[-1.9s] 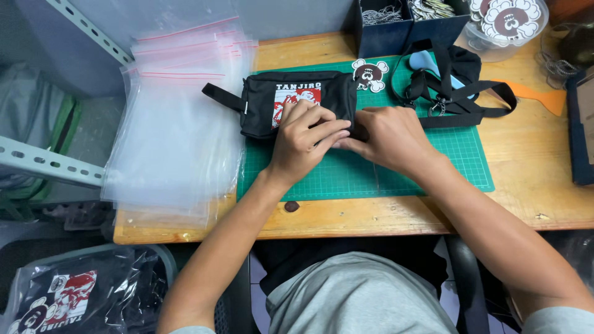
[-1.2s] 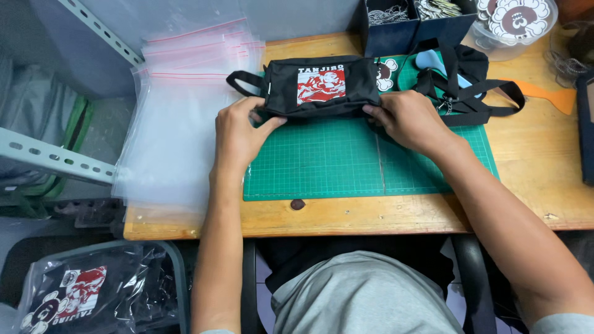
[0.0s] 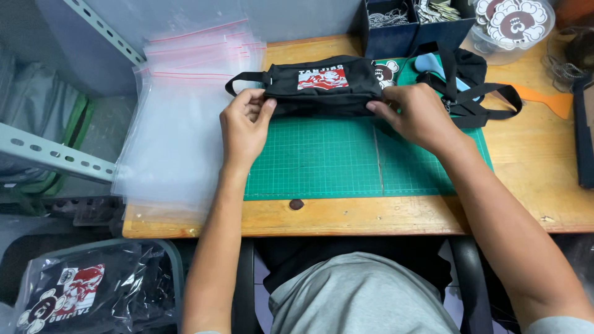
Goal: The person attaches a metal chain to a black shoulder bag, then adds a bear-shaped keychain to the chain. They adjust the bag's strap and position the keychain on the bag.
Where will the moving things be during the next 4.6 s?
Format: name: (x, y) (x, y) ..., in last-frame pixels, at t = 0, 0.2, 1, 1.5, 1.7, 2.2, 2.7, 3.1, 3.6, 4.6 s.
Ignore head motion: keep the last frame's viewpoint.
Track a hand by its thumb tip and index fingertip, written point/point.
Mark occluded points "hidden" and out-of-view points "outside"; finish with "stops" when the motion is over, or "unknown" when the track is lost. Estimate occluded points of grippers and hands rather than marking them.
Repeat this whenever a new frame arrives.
black Tanjiro print bag: (323, 85) (323, 84) (330, 89) (329, 89) (329, 88) (330, 88) (333, 99) (332, 115) (333, 107) (327, 119)
left hand: (271, 103)/(268, 95) (279, 104)/(268, 92) (281, 111)/(277, 105) (279, 113)/(274, 111) (284, 102)/(271, 108) (284, 106)/(275, 111) (278, 119)/(274, 120) (288, 112)/(278, 123) (275, 104)/(272, 119) (273, 101)/(272, 109)
right hand: (374, 106)/(387, 109) (369, 114)/(388, 109) (372, 105)/(376, 94) (375, 99)/(386, 99) (375, 101)/(386, 101) (375, 103)/(385, 102) (376, 120)/(379, 115) (380, 102)/(391, 114) (389, 94)/(391, 103) (383, 111)/(398, 133)

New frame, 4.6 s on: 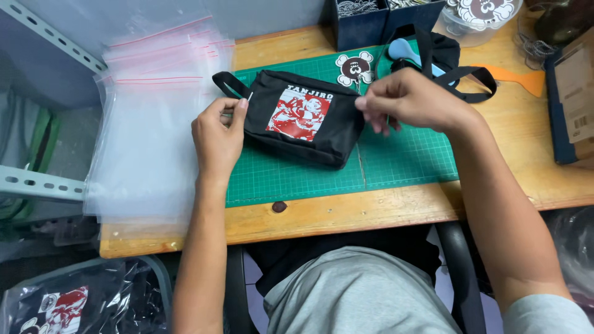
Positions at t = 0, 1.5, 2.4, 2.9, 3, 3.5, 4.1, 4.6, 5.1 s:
black Tanjiro print bag: (301, 116) (293, 117) (294, 115) (298, 114) (297, 115) (298, 134) stops
bear-shaped keychain tag: (355, 69) (366, 97) (362, 137) stops
black shoulder strap with clasps: (441, 76) (441, 76) (403, 89) (368, 86) (370, 86) (342, 43) (350, 48) (346, 53) (339, 74)
left hand: (243, 101)/(243, 109) (235, 105)/(235, 89) (239, 109)/(232, 84) (267, 118)/(257, 85) (263, 117)/(253, 85) (346, 76)/(336, 36) (341, 60)/(266, 10) (312, 54)/(323, 36) (258, 33)/(288, 46)
right hand: (356, 104)/(373, 125) (369, 111)/(359, 70) (407, 64)/(394, 63) (399, 76)/(372, 30) (409, 68)/(389, 40) (349, 56)/(362, 51) (360, 59)/(357, 53) (393, 26)/(386, 10) (402, 36)/(380, 17)

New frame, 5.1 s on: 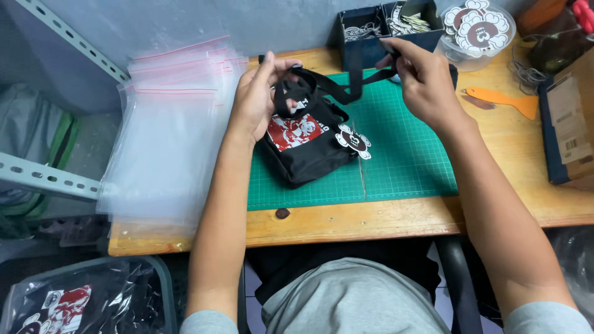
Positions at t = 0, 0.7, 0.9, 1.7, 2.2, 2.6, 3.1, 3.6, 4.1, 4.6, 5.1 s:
black shoulder strap with clasps: (343, 91) (381, 106) (356, 92) (383, 59) (373, 61) (350, 51) (343, 53) (351, 99) (345, 97) (347, 105) (351, 102)
left hand: (271, 52)/(297, 64) (342, 103)/(340, 96) (323, 78)/(321, 84) (327, 92)/(321, 79) (304, 94)/(289, 95) (268, 59)/(271, 77) (257, 66)/(263, 61) (300, 78)/(296, 74) (340, 107)/(332, 83) (335, 104)/(325, 86) (332, 99)/(325, 85)
right hand: (402, 59)/(382, 42) (426, 42)/(428, 8) (390, 76)/(382, 37) (471, 33)/(452, 14) (473, 38)/(450, 15) (430, 31)/(428, 41) (431, 61)/(425, 86) (374, 123)/(365, 69) (355, 88)/(356, 108) (346, 100)/(356, 103) (361, 89)/(351, 113)

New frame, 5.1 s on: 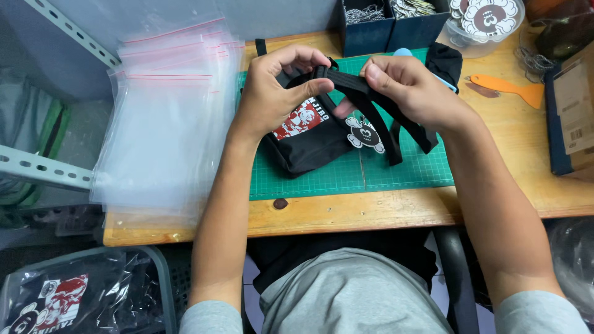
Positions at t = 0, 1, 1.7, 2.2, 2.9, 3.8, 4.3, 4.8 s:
black shoulder strap with clasps: (354, 86) (324, 64) (294, 59) (307, 39) (302, 97) (283, 66) (320, 81) (419, 95)
left hand: (334, 83)/(326, 67) (171, 16)/(184, 22) (155, 46)/(166, 53) (118, 65)/(118, 63) (140, 43)/(139, 17) (115, 56)/(129, 60) (218, 25)/(241, 17) (331, 89)/(342, 62)
right hand: (365, 71)/(354, 98) (426, 24)/(399, 48) (409, 57)/(414, 67) (501, 8)/(493, 20) (444, 58)/(457, 65) (410, 58)/(412, 77) (374, 72)/(376, 57) (329, 91)/(328, 76)

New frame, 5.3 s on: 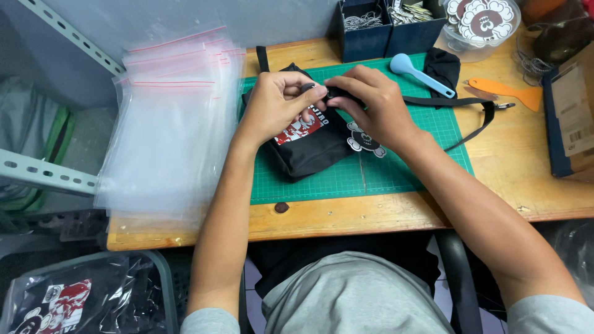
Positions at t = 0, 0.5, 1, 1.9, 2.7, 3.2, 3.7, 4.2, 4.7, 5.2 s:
black Tanjiro print bag: (300, 128) (300, 128) (300, 128) (297, 122) (304, 152) (307, 144) (304, 136) (309, 134) (306, 135) (303, 148)
black shoulder strap with clasps: (413, 101) (414, 101) (415, 101) (417, 100) (436, 96) (436, 96) (424, 95) (428, 94) (432, 95) (426, 92)
left hand: (324, 90)/(325, 89) (331, 74)/(326, 104) (328, 77)/(321, 98) (295, 80)/(282, 65) (318, 104)/(321, 95) (329, 78)/(320, 87) (315, 68)/(314, 67) (314, 65)/(314, 67) (314, 69)/(315, 57) (330, 86)/(325, 70)
right hand: (329, 97)/(326, 82) (345, 76)/(342, 89) (334, 92)/(340, 91) (336, 91)/(341, 90) (338, 96)/(337, 85) (330, 76)/(325, 68) (323, 65)/(323, 44) (322, 66)/(324, 46) (330, 77)/(325, 61) (330, 73)/(330, 62)

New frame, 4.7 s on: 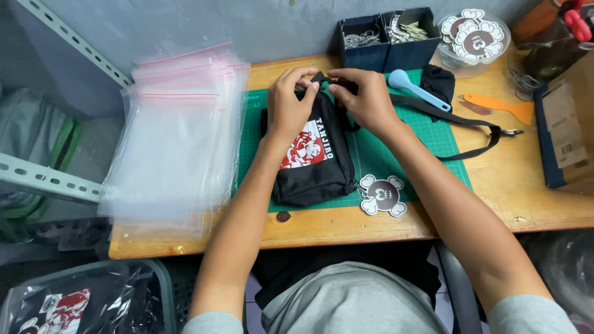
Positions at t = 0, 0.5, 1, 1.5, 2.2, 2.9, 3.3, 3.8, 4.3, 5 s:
black Tanjiro print bag: (308, 146) (306, 157) (295, 148) (286, 141) (290, 145) (286, 140) (280, 138) stops
black shoulder strap with clasps: (429, 109) (423, 106) (406, 88) (374, 74) (342, 92) (337, 48) (365, 44) (362, 54) (368, 70) (378, 70)
left hand: (316, 83)/(317, 72) (331, 99)/(326, 84) (293, 80)/(295, 74) (263, 83)/(258, 75) (284, 75)/(291, 70) (262, 78)/(242, 42) (391, 135)/(357, 139) (353, 105)/(352, 121) (358, 106)/(360, 121) (351, 97)/(353, 122)
right hand: (331, 91)/(327, 75) (332, 87)/(331, 77) (334, 86)/(343, 86) (361, 66)/(369, 84) (346, 110)/(353, 108) (377, 71)/(384, 82) (363, 51)/(370, 64) (352, 92)/(360, 103) (363, 81)/(358, 102) (355, 91)/(357, 103)

